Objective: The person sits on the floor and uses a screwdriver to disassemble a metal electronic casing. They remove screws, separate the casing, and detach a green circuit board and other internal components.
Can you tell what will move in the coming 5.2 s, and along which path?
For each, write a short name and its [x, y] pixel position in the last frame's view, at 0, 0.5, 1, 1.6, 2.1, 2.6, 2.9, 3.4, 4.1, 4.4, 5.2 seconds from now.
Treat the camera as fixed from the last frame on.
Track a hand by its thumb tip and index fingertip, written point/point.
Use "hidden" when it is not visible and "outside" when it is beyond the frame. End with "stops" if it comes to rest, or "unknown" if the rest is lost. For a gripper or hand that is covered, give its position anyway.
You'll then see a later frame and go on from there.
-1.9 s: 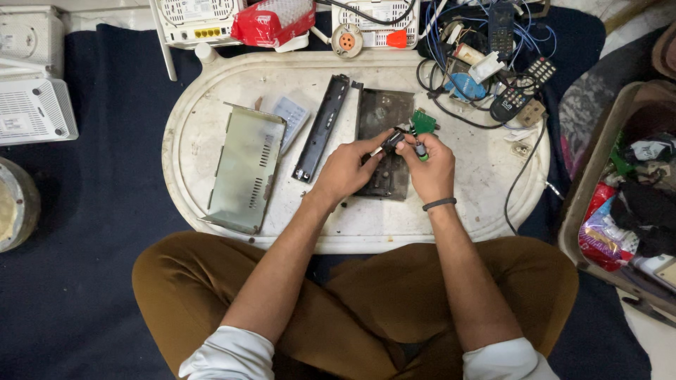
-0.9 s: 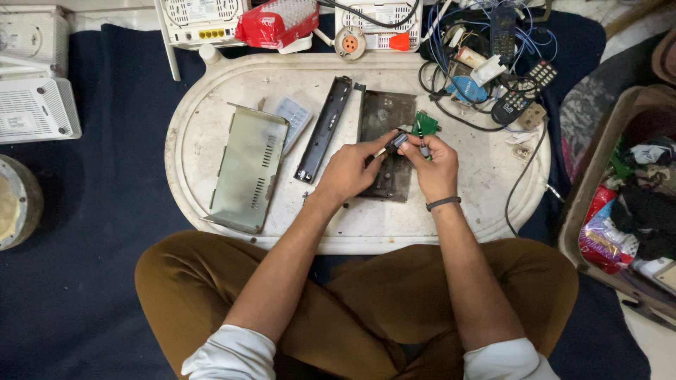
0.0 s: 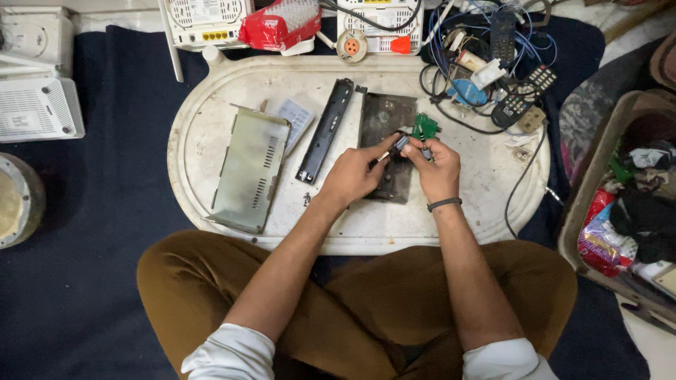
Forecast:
left hand: [387, 160]/[399, 130] [385, 163]/[397, 132] [383, 161]/[396, 132] [381, 159]/[387, 125] [380, 155]/[385, 127] [384, 153]/[390, 128] [384, 153]/[390, 129] [388, 157]/[396, 132] [386, 158]/[391, 117] [388, 156]/[397, 121] [388, 155]/[400, 117]
right hand: [407, 146]/[407, 141] [408, 145]/[408, 141] [404, 148]/[405, 137] [400, 148]/[401, 132] [402, 145]/[404, 132] [412, 138]/[412, 135] [418, 136]/[411, 143] [408, 140]/[407, 150] stops

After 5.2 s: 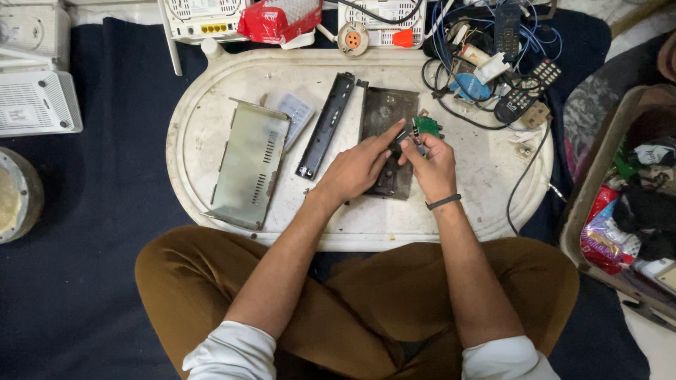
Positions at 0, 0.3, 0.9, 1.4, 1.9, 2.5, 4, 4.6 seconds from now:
green-handled screwdriver: [420, 149] [420, 149] [423, 149] [422, 149] [422, 150] [421, 150] [415, 151] [434, 148]
long brown circuit board: [375, 157] [376, 158] [380, 159] [378, 158] [378, 154] [376, 161] [377, 163] [344, 135]
left hand: [389, 155]/[401, 118] [389, 157]/[403, 120] [392, 159]/[407, 124] [393, 153]/[406, 114] [389, 149]/[398, 116] [380, 140]/[398, 127] [378, 146]/[399, 159] [344, 115]/[352, 110]
right hand: [405, 142]/[403, 145] [405, 142]/[404, 146] [408, 141]/[407, 141] [408, 140]/[405, 140] [411, 140]/[404, 141] [411, 140]/[407, 143] [406, 144]/[399, 143] [434, 128]/[427, 129]

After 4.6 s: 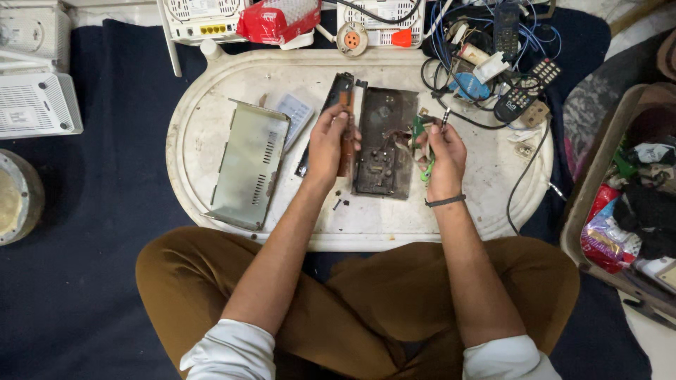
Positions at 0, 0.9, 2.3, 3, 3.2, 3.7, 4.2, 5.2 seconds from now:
green-handled screwdriver: [435, 146] [463, 144] [437, 148] [444, 150] [438, 146] [409, 150] stops
green circuit board: [418, 131] [424, 130] [421, 133] [422, 131] [409, 129] [382, 138] stops
dark metal casing base: [386, 142] [386, 142] [386, 142] [386, 142] [386, 142] [386, 142] [386, 142] [387, 157]
left hand: [344, 114]/[352, 108] [345, 131]/[325, 100] [348, 135]/[350, 114] [366, 147]/[359, 115] [382, 143]/[370, 109] [377, 140]/[380, 121] [360, 134]/[378, 130] [363, 134]/[375, 136]
right hand: [435, 126]/[428, 127] [448, 121]/[460, 113] [414, 144]/[424, 134] [421, 146]/[447, 131] [404, 145]/[420, 119] [389, 161]/[394, 127] [398, 147]/[398, 131] [391, 150]/[398, 145]

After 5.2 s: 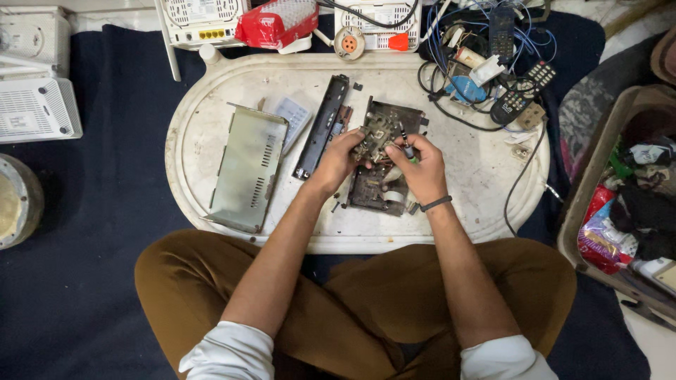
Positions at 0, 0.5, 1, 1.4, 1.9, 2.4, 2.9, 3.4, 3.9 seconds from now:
green circuit board: [376, 139] [378, 136] [372, 129] [362, 131] [368, 136] stops
left hand: [361, 135]/[373, 137] [370, 146]/[377, 150] [362, 136]/[370, 142] [358, 135]/[367, 140] [360, 138]/[367, 146] [363, 138]/[369, 146] [390, 152]/[381, 147] stops
right hand: [389, 150]/[396, 146] [388, 150]/[396, 148] [386, 151]/[392, 150] [401, 142]/[399, 141] [400, 144]/[401, 142] [402, 138]/[399, 139] [397, 143]/[399, 146] stops

